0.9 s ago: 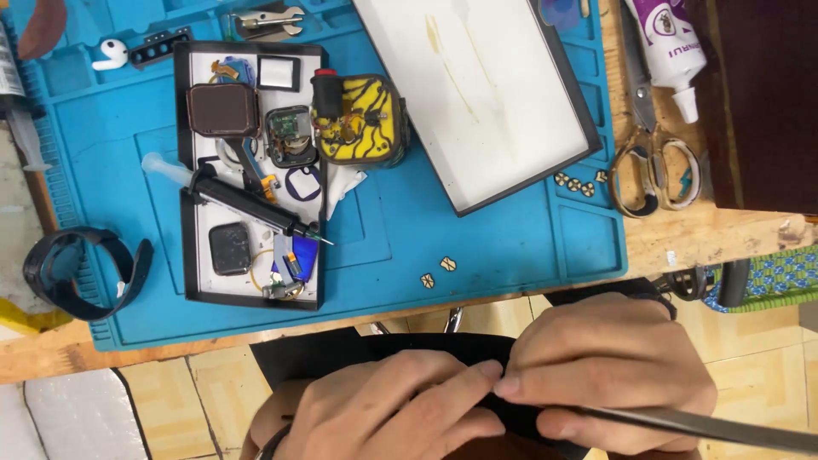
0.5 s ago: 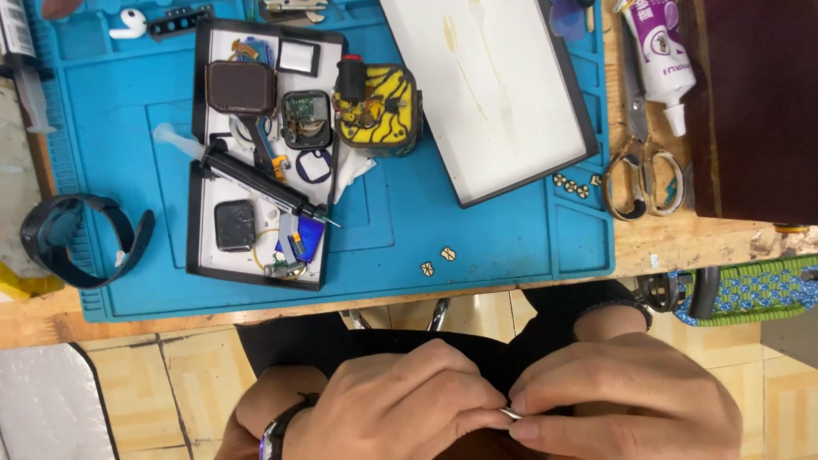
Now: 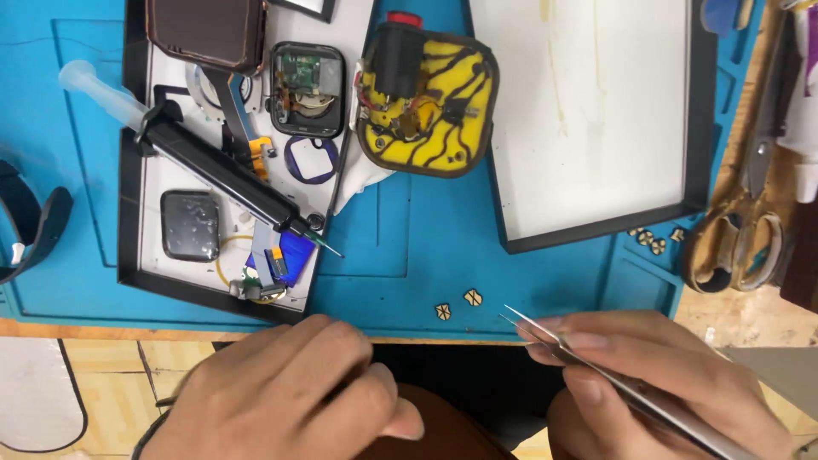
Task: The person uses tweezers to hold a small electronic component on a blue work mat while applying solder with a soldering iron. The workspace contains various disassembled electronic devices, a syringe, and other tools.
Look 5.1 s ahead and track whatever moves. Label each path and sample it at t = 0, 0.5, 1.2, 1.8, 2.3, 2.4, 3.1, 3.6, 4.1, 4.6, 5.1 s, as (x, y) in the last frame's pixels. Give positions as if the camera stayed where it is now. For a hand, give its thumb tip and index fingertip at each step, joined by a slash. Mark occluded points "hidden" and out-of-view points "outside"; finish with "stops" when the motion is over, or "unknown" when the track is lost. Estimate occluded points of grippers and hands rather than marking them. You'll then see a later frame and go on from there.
metal tweezers: (645, 402) (589, 384) (580, 382) (577, 381) (578, 383) (579, 382) (590, 380) (597, 383) (635, 413) (679, 436) (661, 442)
left hand: (425, 388)/(358, 405) (400, 323)/(444, 292) (418, 328)/(463, 299) (438, 328)/(461, 300) (441, 327)/(461, 300) (441, 327)/(461, 300) (439, 327)/(463, 300) (404, 330)/(415, 314) (406, 397)/(409, 370) (458, 336)/(465, 323) (460, 337)/(466, 327)
right hand: (574, 372)/(565, 332) (537, 361)/(524, 324) (523, 350)/(516, 318) (520, 349)/(514, 317) (518, 354)/(513, 316) (518, 353)/(513, 316) (544, 358)/(527, 316) (536, 341)/(524, 317) (540, 342)/(530, 326) (572, 346)/(564, 328) (544, 355)/(566, 317)

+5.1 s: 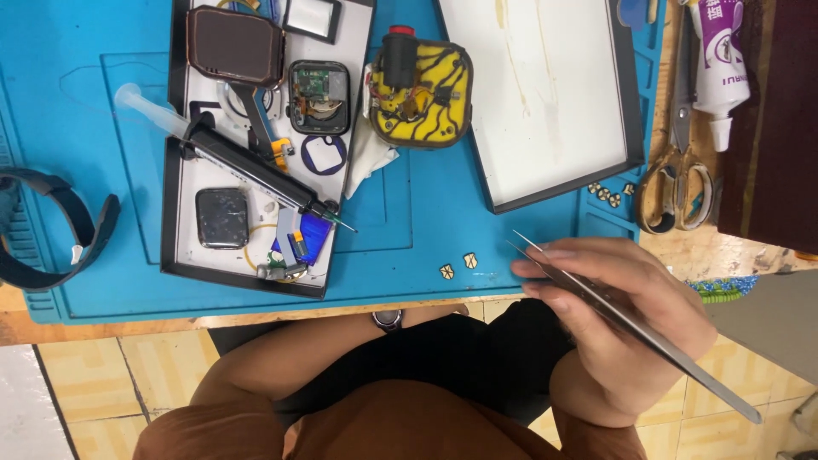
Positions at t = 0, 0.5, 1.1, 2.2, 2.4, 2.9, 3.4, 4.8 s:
metal tweezers: (635, 327) (647, 333) (655, 346) (656, 346) (636, 344) (634, 337) (629, 332) (635, 319)
small black and gold component: (470, 261) (470, 261) (470, 261) (470, 261) (470, 261) (485, 261) (485, 257) (491, 245)
left hand: (465, 326)/(469, 316) (419, 305)/(423, 301) (468, 309)/(471, 307) (460, 288)/(473, 247) (458, 261)/(482, 230) (453, 269)/(487, 243) (452, 281)/(481, 256) (426, 281)/(476, 251)
right hand: (542, 283)/(555, 252) (565, 279)/(559, 261) (552, 299)/(545, 281) (527, 314)/(534, 285) (517, 301)/(520, 280) (521, 298)/(526, 273) (523, 295)/(528, 271) (538, 282)/(540, 257)

